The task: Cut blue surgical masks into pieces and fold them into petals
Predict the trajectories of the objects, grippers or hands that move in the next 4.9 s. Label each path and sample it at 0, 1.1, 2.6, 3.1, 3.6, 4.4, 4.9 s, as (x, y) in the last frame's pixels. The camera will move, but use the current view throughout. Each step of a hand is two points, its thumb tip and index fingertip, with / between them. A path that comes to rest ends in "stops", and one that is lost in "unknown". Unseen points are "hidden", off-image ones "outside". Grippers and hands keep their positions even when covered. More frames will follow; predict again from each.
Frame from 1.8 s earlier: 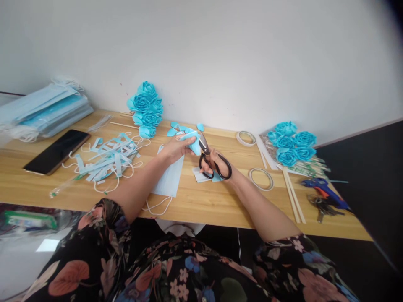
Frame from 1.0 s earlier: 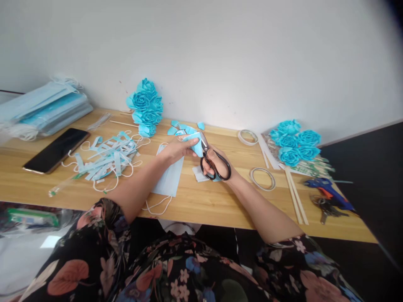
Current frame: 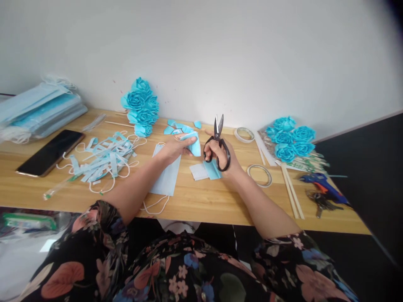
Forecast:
black-handled scissors: (217, 143) (217, 142) (225, 143) (221, 144) stops
blue mask piece: (193, 143) (200, 142) (201, 165) stops
left hand: (198, 138)/(198, 139) (197, 138)/(193, 143) (199, 151)/(196, 156) (199, 153)/(195, 158) (198, 153)/(195, 158) (198, 153)/(197, 157) (197, 158)/(201, 159)
right hand: (210, 139)/(205, 132) (205, 144)/(208, 133) (223, 144)/(222, 135) (221, 143)/(224, 139) (224, 139)/(224, 141) stops

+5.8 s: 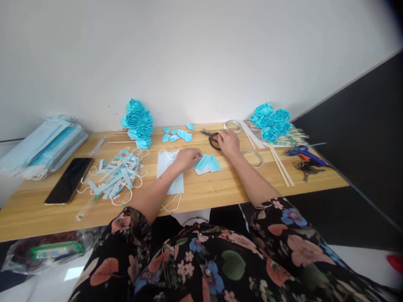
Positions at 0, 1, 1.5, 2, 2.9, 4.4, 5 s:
black-handled scissors: (213, 138) (222, 133) (222, 133) (222, 133) (222, 133) (222, 133) (213, 137)
thin white tape roll: (252, 159) (252, 159) (252, 159) (252, 159) (249, 158) (205, 145) (191, 136)
blue mask piece: (203, 164) (201, 153) (208, 140) (200, 153) (198, 166) stops
blue mask piece: (214, 164) (211, 160) (222, 150) (225, 170) stops
white mask piece: hidden hidden (205, 133) (207, 141) (208, 155) (215, 181) (215, 181)
left hand: (197, 157)/(200, 157) (195, 145)/(197, 147) (191, 139)/(195, 142) (197, 143)/(199, 144) (206, 153)/(203, 160) (200, 141)/(200, 148) (185, 136)/(188, 142)
right hand: (219, 135)/(215, 133) (206, 153)/(209, 152) (211, 142)/(212, 146) (210, 146)/(210, 149) (249, 163)/(246, 161) (209, 134)/(208, 139) (216, 142)/(216, 136)

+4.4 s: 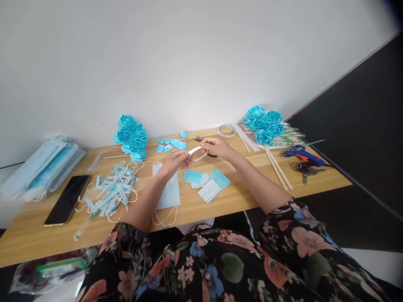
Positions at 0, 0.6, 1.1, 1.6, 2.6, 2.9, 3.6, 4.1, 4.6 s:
black-handled scissors: (203, 142) (207, 145) (213, 142) (200, 159) stops
thin white tape roll: (198, 154) (182, 145) (180, 145) (182, 145) stops
left hand: (191, 152)/(193, 158) (176, 148)/(181, 153) (174, 147)/(180, 152) (178, 150)/(183, 154) (183, 153)/(187, 158) (185, 154)/(188, 156) (177, 150)/(181, 156) (177, 149)/(181, 156) (179, 152)/(183, 158)
right hand: (200, 144)/(200, 148) (211, 149)/(210, 143) (213, 138)/(202, 141) (193, 161)/(189, 164) (193, 163)/(188, 163) (193, 162)/(189, 163) (197, 164)/(190, 164) stops

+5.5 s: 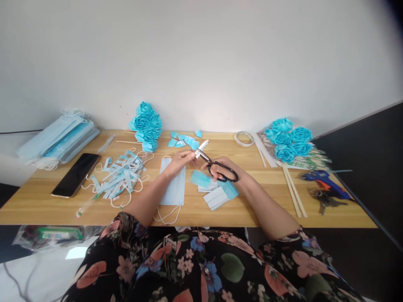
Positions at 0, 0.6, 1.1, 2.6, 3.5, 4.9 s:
left hand: (195, 154)/(198, 161) (196, 152)/(195, 156) (192, 149)/(192, 155) (192, 147)/(192, 151) unknown
right hand: (210, 167)/(202, 170) (209, 166)/(202, 168) (221, 169)/(203, 169) (215, 165)/(202, 167) (213, 169)/(202, 173) (207, 173)/(199, 174)

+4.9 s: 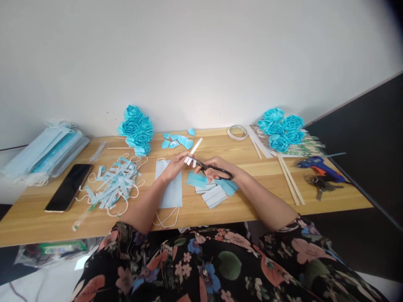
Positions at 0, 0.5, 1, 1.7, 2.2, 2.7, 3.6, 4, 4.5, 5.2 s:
right hand: (202, 172)/(195, 173) (208, 167)/(198, 171) (207, 168)/(198, 173) (207, 168)/(201, 175) (207, 167)/(198, 174) (207, 177)/(196, 181) (208, 169)/(198, 174) (207, 169)/(197, 174) (207, 168)/(199, 175) (207, 163)/(199, 171)

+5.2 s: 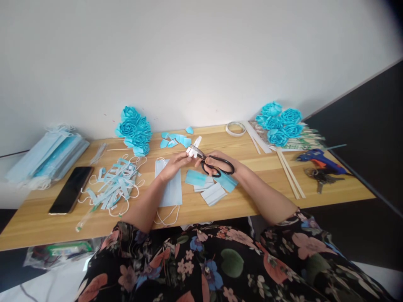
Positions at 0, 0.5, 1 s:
black-handled scissors: (208, 160) (204, 165) (229, 129)
thin white tape roll: (196, 144) (192, 145) (204, 151)
left hand: (192, 158)/(195, 160) (192, 154)/(193, 158) (203, 160)/(202, 160)
right hand: (204, 160)/(197, 169) (199, 173)/(193, 168) (227, 127)/(223, 125)

